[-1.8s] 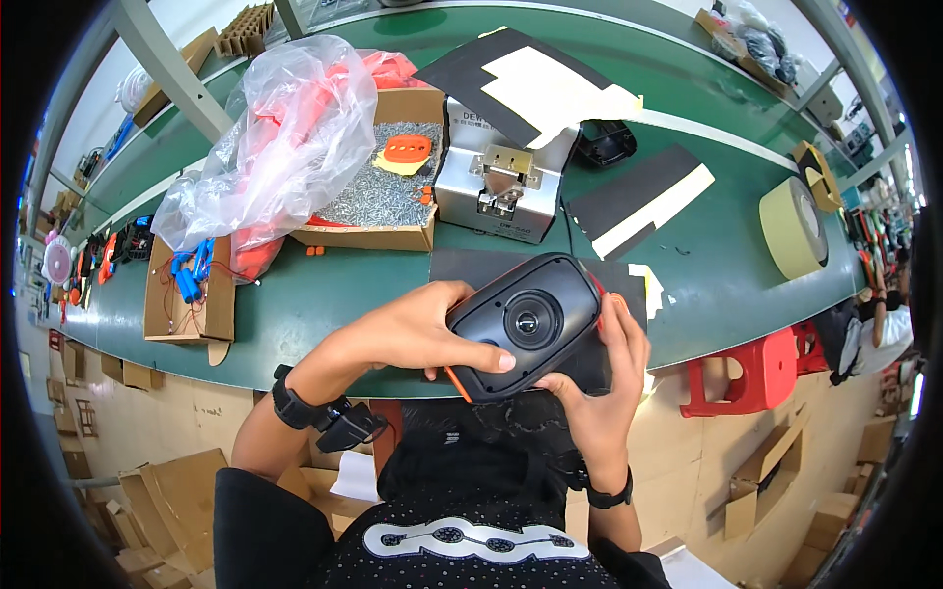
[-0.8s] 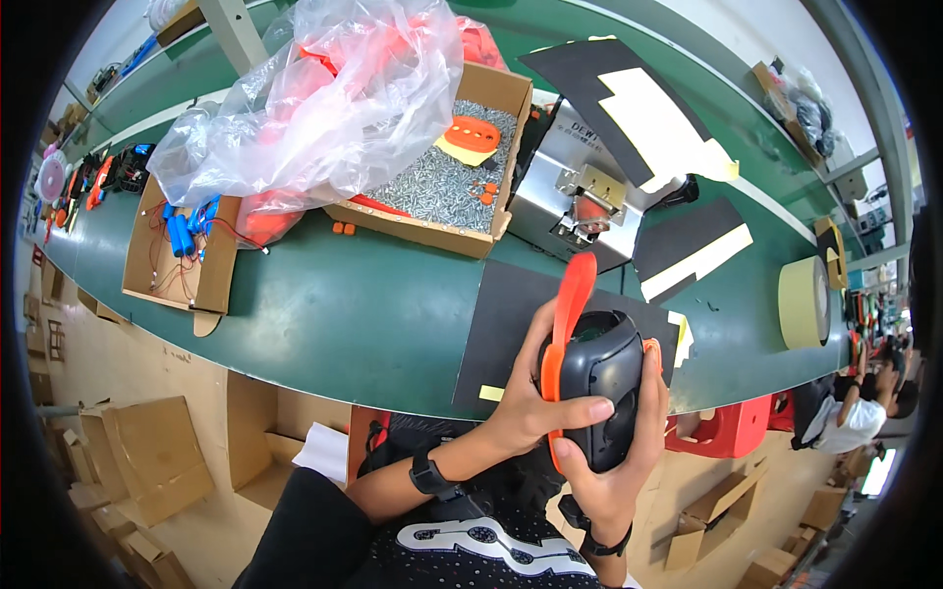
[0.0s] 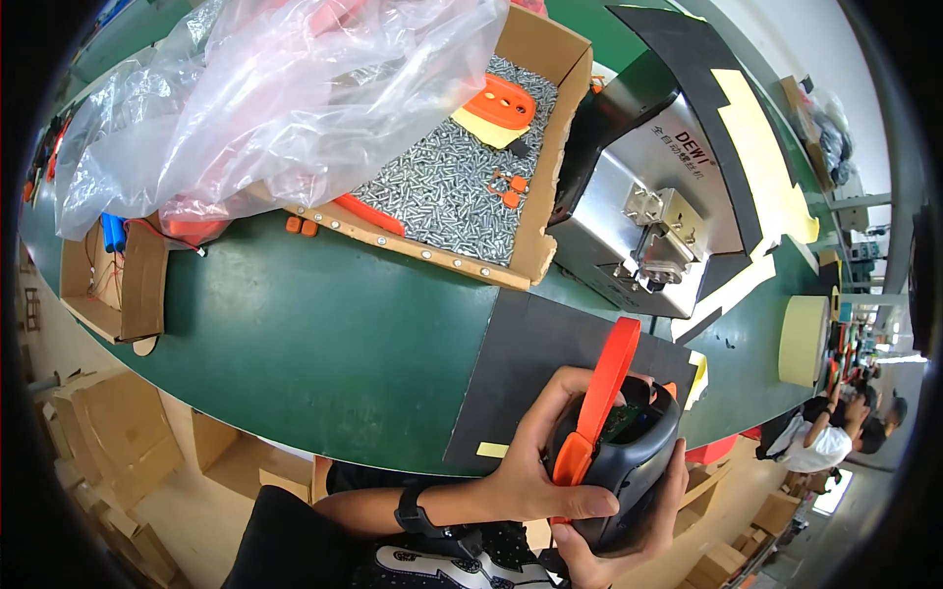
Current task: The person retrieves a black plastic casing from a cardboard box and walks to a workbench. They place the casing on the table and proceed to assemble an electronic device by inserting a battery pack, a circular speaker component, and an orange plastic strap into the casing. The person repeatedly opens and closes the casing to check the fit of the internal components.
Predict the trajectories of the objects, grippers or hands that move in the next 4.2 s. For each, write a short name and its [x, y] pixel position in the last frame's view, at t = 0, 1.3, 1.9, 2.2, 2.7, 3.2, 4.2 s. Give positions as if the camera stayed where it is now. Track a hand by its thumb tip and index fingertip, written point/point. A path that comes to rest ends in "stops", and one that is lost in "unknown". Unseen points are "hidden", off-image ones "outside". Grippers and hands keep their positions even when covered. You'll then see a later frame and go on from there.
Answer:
black casing half with orange trim, strap and battery: [581, 454] [571, 459] [561, 446] [512, 437] [511, 446] [508, 459] [508, 468]
black casing cover with round speaker: [634, 464] [627, 464] [694, 438] [627, 420] [625, 432] stops
orange oval button pad: [669, 392] [669, 392] [669, 392] [669, 392] [668, 400] [598, 419] [592, 346]
left hand: [611, 518]/[619, 391] [617, 511]/[615, 370] [558, 402]/[571, 324] [497, 371]/[527, 310] [473, 360]/[434, 337] [457, 339]/[470, 368] [479, 361]/[504, 340]
right hand: [547, 520]/[681, 442] [537, 532]/[673, 449] [721, 446]/[676, 394] [662, 427]/[659, 401] [654, 407]/[688, 398] [602, 434]/[622, 407] [633, 334]/[617, 313]

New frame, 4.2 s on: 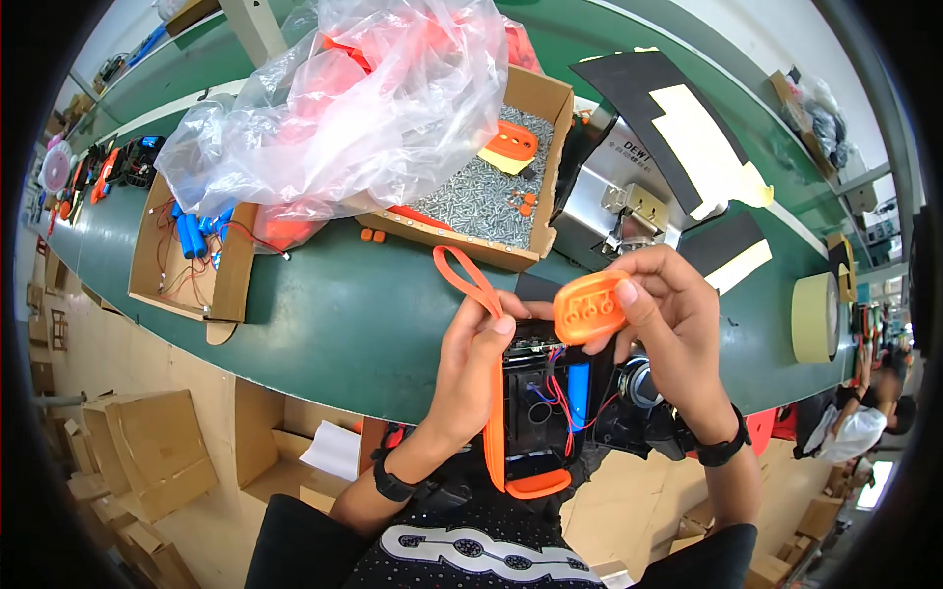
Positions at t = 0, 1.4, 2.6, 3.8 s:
black casing half with orange trim, strap and battery: [536, 409] [537, 412] [536, 417] [551, 398]
orange oval button pad: [592, 306] [537, 343] [551, 312] [545, 325]
left hand: [508, 317]/[527, 310] [486, 329]/[500, 337] [483, 331]/[490, 318] [475, 338]/[488, 336]
right hand: [616, 286]/[607, 278] [576, 369]/[579, 334] [580, 301]/[557, 318] [575, 339]/[575, 320]

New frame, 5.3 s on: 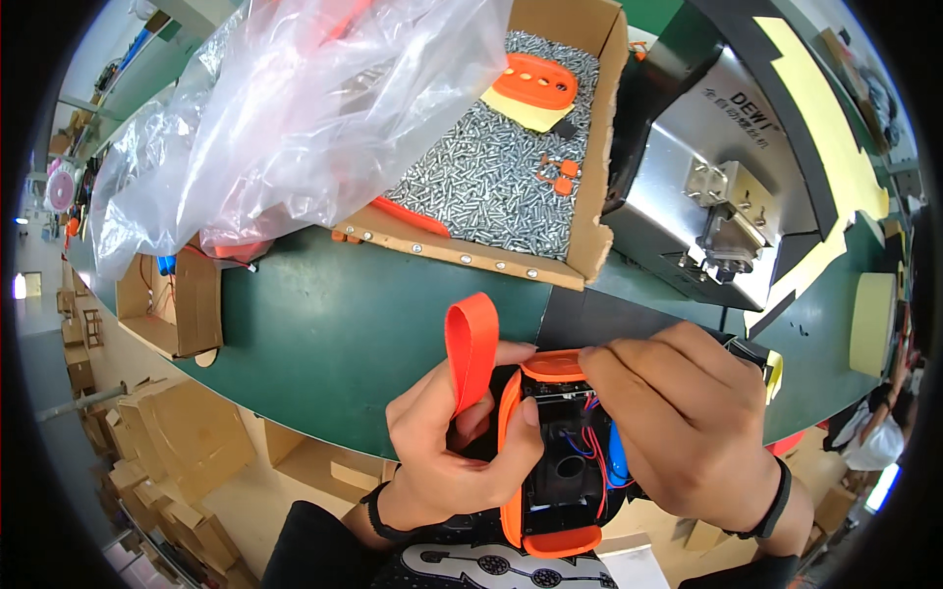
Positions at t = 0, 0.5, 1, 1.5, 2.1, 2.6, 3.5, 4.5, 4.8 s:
black casing half with orange trim, strap and battery: [563, 459] [562, 457] [568, 464] [573, 460] [571, 458] [570, 468] [573, 485] [570, 459] [570, 455]
orange oval button pad: [557, 365] [562, 366] [561, 366] [577, 363] [576, 361] [577, 368] [582, 383] [577, 357] [572, 352]
left hand: [532, 399]/[514, 347] [528, 396]/[518, 351] [527, 383]/[532, 351] [533, 383]/[535, 352] [529, 381]/[535, 339] [509, 384]/[513, 328] [520, 355]/[503, 336] [528, 330]/[528, 312] [517, 363]/[533, 330]
right hand: [620, 414]/[607, 358] [627, 403]/[606, 355] [611, 408]/[592, 342] [651, 368]/[641, 350] [653, 358]/[644, 347] [667, 361]/[647, 332] [666, 493]/[690, 458] [618, 526]/[633, 514] [648, 515]/[659, 509]

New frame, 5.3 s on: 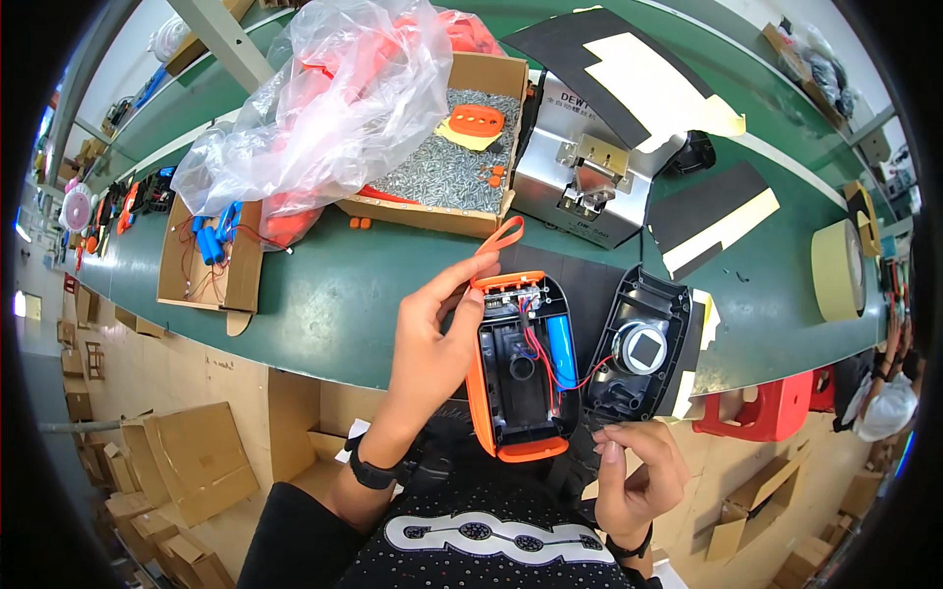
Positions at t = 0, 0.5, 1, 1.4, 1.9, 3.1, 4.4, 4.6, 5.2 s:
black casing half with orange trim, strap and battery: [523, 367] [519, 366] [522, 365] [523, 369] [507, 381] [518, 366] [542, 389] [566, 379] [595, 350]
black casing cover with round speaker: [642, 346] [642, 346] [642, 346] [642, 346] [642, 346] [637, 346] [689, 368] [706, 369] [682, 350]
orange oval button pad: [510, 280] [508, 280] [515, 281] [516, 285] [520, 286] [508, 280] [542, 281] [568, 275] [603, 261]
left hand: [478, 295]/[491, 256] [475, 293]/[491, 251] [476, 294]/[497, 249] [482, 314]/[466, 253] [477, 279]/[481, 256] [483, 293]/[456, 253] [520, 362]/[558, 338] [509, 336]/[562, 321] [590, 329]/[623, 290]
right hand: [607, 443]/[613, 430] [652, 398]/[664, 377] [543, 398]/[560, 376] [553, 397]/[562, 365] [515, 365]/[508, 321] [639, 351]/[685, 326] [757, 385]/[672, 328] [773, 382]/[697, 316] [682, 408]/[700, 298]

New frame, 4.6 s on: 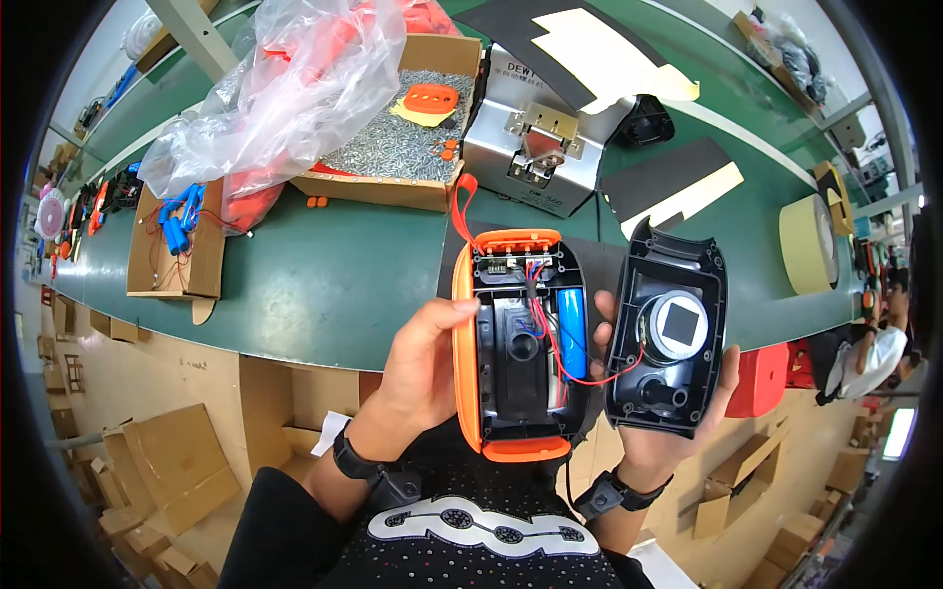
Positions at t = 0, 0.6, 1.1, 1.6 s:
black casing half with orange trim, strap and battery: [522, 346] [550, 315] [553, 315] [563, 318]
black casing cover with round speaker: [667, 330] [639, 309] [632, 309] [630, 297]
orange oval button pad: [517, 240] [553, 225] [558, 223] [529, 230]
left hand: [459, 303]/[515, 288] [541, 292]/[576, 256] [549, 287]/[569, 241] [530, 304]/[542, 269]
right hand: [743, 344]/[656, 279] [642, 367]/[657, 260] [638, 354]/[663, 266] [632, 347]/[661, 260]

